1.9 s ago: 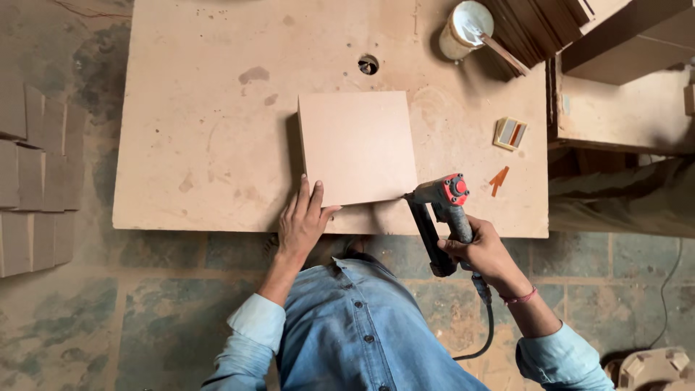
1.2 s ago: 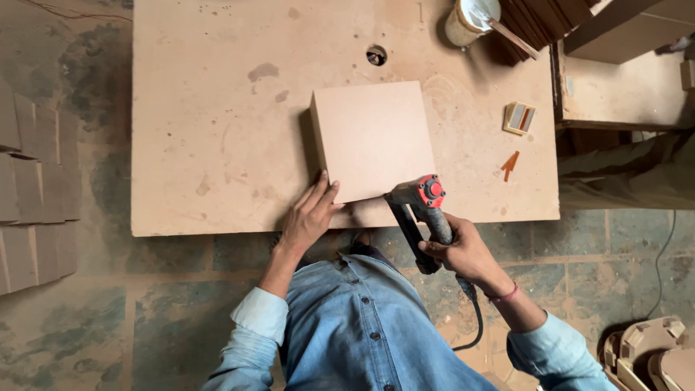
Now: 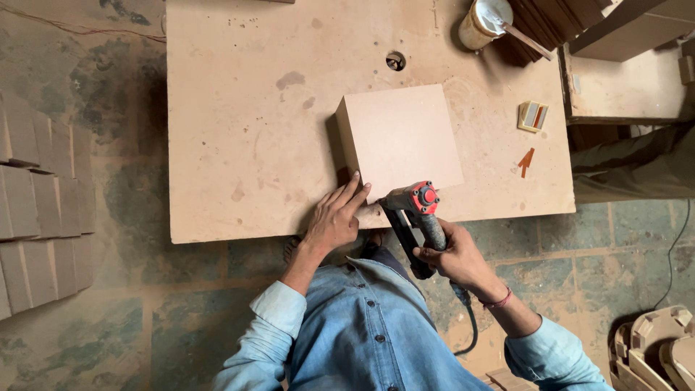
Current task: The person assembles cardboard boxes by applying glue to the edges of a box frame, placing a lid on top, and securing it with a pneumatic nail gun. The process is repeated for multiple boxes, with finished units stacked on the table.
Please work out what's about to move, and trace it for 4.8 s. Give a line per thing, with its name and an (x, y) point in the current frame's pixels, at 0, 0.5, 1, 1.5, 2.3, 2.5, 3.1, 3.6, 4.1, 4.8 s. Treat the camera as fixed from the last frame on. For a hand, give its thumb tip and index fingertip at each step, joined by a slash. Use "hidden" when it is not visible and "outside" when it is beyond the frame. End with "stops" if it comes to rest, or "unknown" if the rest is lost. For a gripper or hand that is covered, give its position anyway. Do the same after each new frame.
square brown box: (399, 144) (414, 138) (429, 138) (431, 97) (402, 122) (401, 125) (402, 127) (404, 124) (405, 130) (401, 151)
pneumatic nail gun: (414, 224) (503, 174) (491, 162) (485, 173) stops
wooden glue spreader stick: (523, 38) (523, 38) (523, 38) (523, 38) (527, 43) (535, 41) (505, 90) (444, 135) (429, 194) (434, 193)
left hand: (348, 217)/(368, 183) (365, 209)/(376, 181) (393, 127)/(373, 113) (358, 128)/(346, 106) (355, 145)/(346, 138) (356, 146)/(347, 139) (352, 141)/(345, 133) (349, 127)/(343, 117) (354, 131)/(346, 122) (351, 185)/(340, 179)
right hand: (418, 252)/(416, 232) (521, 172)/(518, 165) (501, 128)/(514, 116) (478, 156)/(489, 119) (534, 15)/(534, 5) (552, 14)/outside (535, 67)/(528, 68) (484, 135)/(479, 116) (480, 187)/(460, 175) (465, 220)/(466, 193)

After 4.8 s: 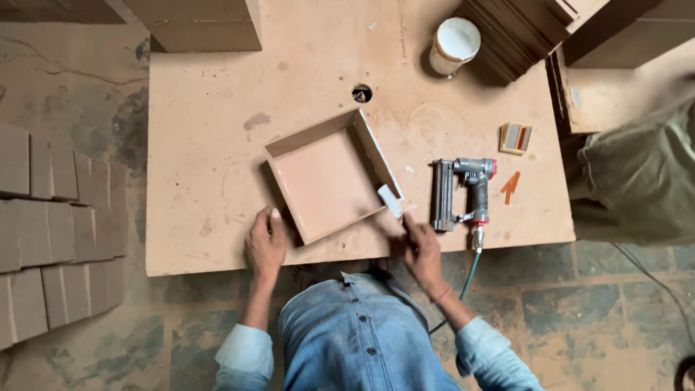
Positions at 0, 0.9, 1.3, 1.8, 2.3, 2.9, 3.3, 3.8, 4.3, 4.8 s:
square brown box: (332, 176) (312, 172) (298, 180) (309, 170) (310, 176) (310, 176) (312, 172) (325, 167) (317, 159) (307, 167)
wooden glue spreader stick: (399, 213) (398, 220) (346, 245) (395, 207) (366, 231) (385, 214) (406, 192) (476, 56) (487, 65) (487, 65)
flat square lid panel: outside outside outside outside outside outside outside outside outside (386, 102)
left hand: (275, 213)/(272, 206) (339, 221)/(329, 221) (257, 215)/(257, 197) (317, 228)/(304, 205) (266, 215)/(259, 200) (253, 229)/(245, 214) (272, 222)/(272, 190) (335, 229)/(350, 210) (321, 218)/(318, 200) (340, 218)/(296, 174)
right hand: (407, 245)/(403, 216) (388, 242)/(397, 218) (354, 280)/(340, 244) (385, 239)/(392, 215) (365, 268)/(363, 231) (385, 238)/(381, 212) (416, 218)/(409, 195) (496, 38)/(495, 29) (543, 3)/outside (451, 127)/(454, 130)

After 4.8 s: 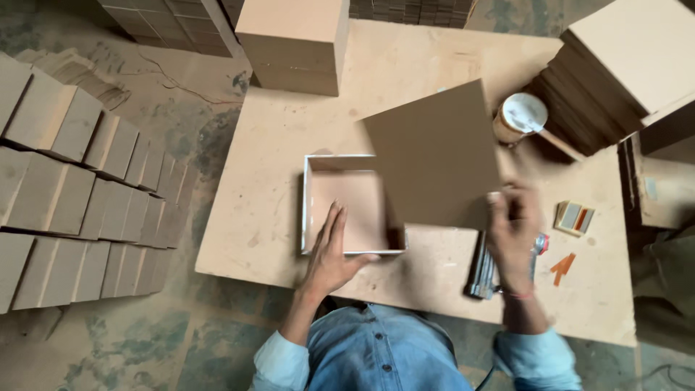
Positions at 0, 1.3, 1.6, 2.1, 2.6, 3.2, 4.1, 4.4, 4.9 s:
square brown box: (352, 204) (344, 212) (345, 212) (345, 212) (343, 213) (334, 215) (327, 215) stops
pneumatic nail gun: (502, 263) (502, 263) (502, 263) (502, 263) (503, 264) (468, 282) (423, 291) (389, 287) (383, 290)
flat square lid panel: (437, 160) (344, 207) (346, 208) (345, 209) (345, 209) (334, 211) (326, 212) stops
left hand: (372, 258)/(341, 209) (328, 259)/(304, 217) (316, 259)/(299, 230) (316, 261)/(301, 235) (315, 262)/(299, 236) (308, 265)/(294, 239) (306, 263)/(292, 240) (297, 263)/(292, 238) (293, 263)/(289, 240)
right hand: (495, 193)/(498, 196) (385, 234)/(395, 221) (397, 252)/(406, 236) (398, 259)/(397, 243) (496, 264)/(519, 261) (448, 284)/(450, 280) (386, 311)/(397, 294) (350, 311)/(362, 292) (340, 313)/(352, 294)

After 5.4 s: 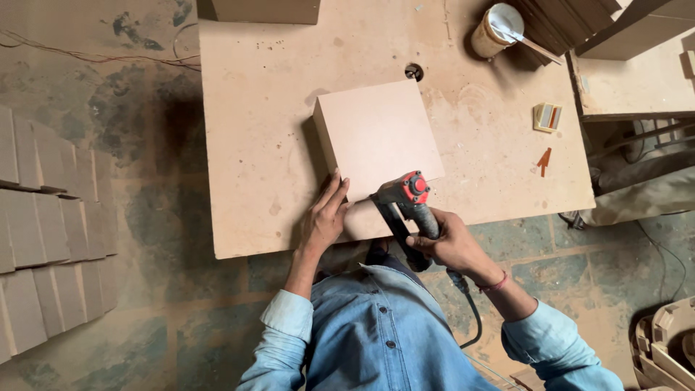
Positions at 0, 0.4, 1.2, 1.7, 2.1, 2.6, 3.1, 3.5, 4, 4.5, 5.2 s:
square brown box: (377, 143) (376, 145) (389, 142) (399, 173) (405, 173) (402, 172) (401, 177) (400, 178) (397, 181) (403, 182) (384, 173)
pneumatic nail gun: (406, 215) (398, 217) (535, 211) (556, 170) (557, 159) (539, 163) (515, 196) (509, 207) (483, 241) (512, 228) (548, 199)
flat square lid panel: (380, 140) (379, 141) (390, 138) (399, 170) (405, 170) (402, 169) (401, 175) (401, 175) (398, 177) (402, 179) (384, 168)
left hand: (348, 205)/(347, 178) (348, 203)/(347, 176) (442, 109)/(410, 74) (467, 174)/(456, 146) (417, 104)/(399, 105) (415, 104)/(396, 106) (392, 131)/(364, 126) (383, 141)/(361, 145) (380, 143)/(359, 145) (440, 232)/(389, 202) (378, 146)/(332, 121)
right hand: (408, 241)/(408, 220) (401, 242)/(400, 220) (516, 228)/(521, 229) (541, 188)/(540, 182) (547, 178)/(531, 164) (536, 180)/(521, 167) (519, 212)/(502, 196) (512, 222)/(499, 204) (493, 257)/(482, 241) (513, 245)/(507, 232) (538, 217)/(532, 205)

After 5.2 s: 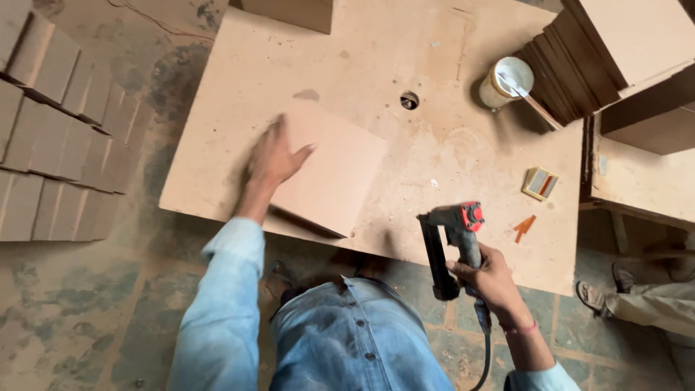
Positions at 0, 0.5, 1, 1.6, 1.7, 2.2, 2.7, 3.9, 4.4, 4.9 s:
square brown box: (317, 174) (354, 167) (353, 166) (352, 167) (352, 165) (350, 168) (348, 169) (364, 163) stops
pneumatic nail gun: (453, 244) (466, 181) (462, 176) (438, 205) (438, 205) (420, 228) (406, 246) (456, 224) (421, 231) (396, 237)
flat square lid panel: (318, 169) (355, 163) (354, 162) (353, 162) (353, 161) (351, 163) (349, 164) (366, 160) stops
left hand: (314, 145)/(280, 110) (404, 196)/(400, 165) (403, 196)/(400, 165) (376, 229)/(374, 204) (376, 228)/(374, 204) (362, 247)/(364, 213) (351, 248)/(357, 215) (347, 222)/(332, 198) (344, 221)/(332, 198) (330, 224)/(330, 200)
right hand: (448, 264)/(450, 252) (467, 202)/(467, 187) (465, 197)/(463, 182) (446, 229)/(441, 209) (445, 229)/(439, 209) (427, 254)/(421, 231) (410, 273)/(411, 257) (445, 243)/(451, 229) (419, 255)/(420, 236) (394, 263)/(396, 241)

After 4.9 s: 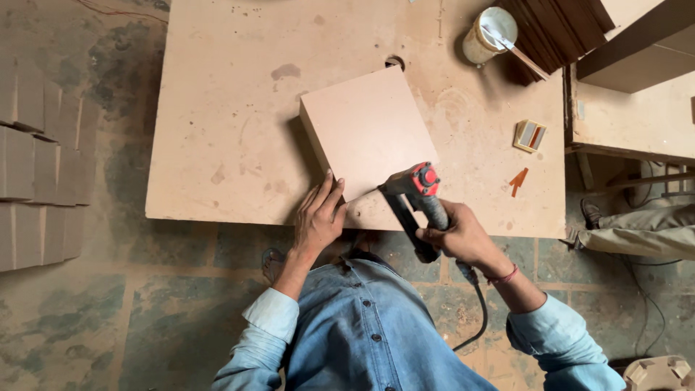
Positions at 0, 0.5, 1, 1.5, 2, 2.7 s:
square brown box: (368, 137) (366, 135) (374, 134) (378, 131) (324, 57) outside
pneumatic nail gun: (414, 207) (400, 211) (489, 171) (492, 160) stops
flat square lid panel: (370, 134) (369, 132) (377, 131) (380, 128) (324, 49) outside
left hand: (343, 204)/(341, 180) (332, 211)/(340, 179) (339, 203)/(343, 179) (354, 142)/(338, 131) (253, 87)/(252, 60) outside
right hand: (421, 233)/(417, 212) (409, 237)/(408, 218) (493, 171)/(491, 166) (445, 122)/(435, 107) (393, 74)/(380, 53) outside

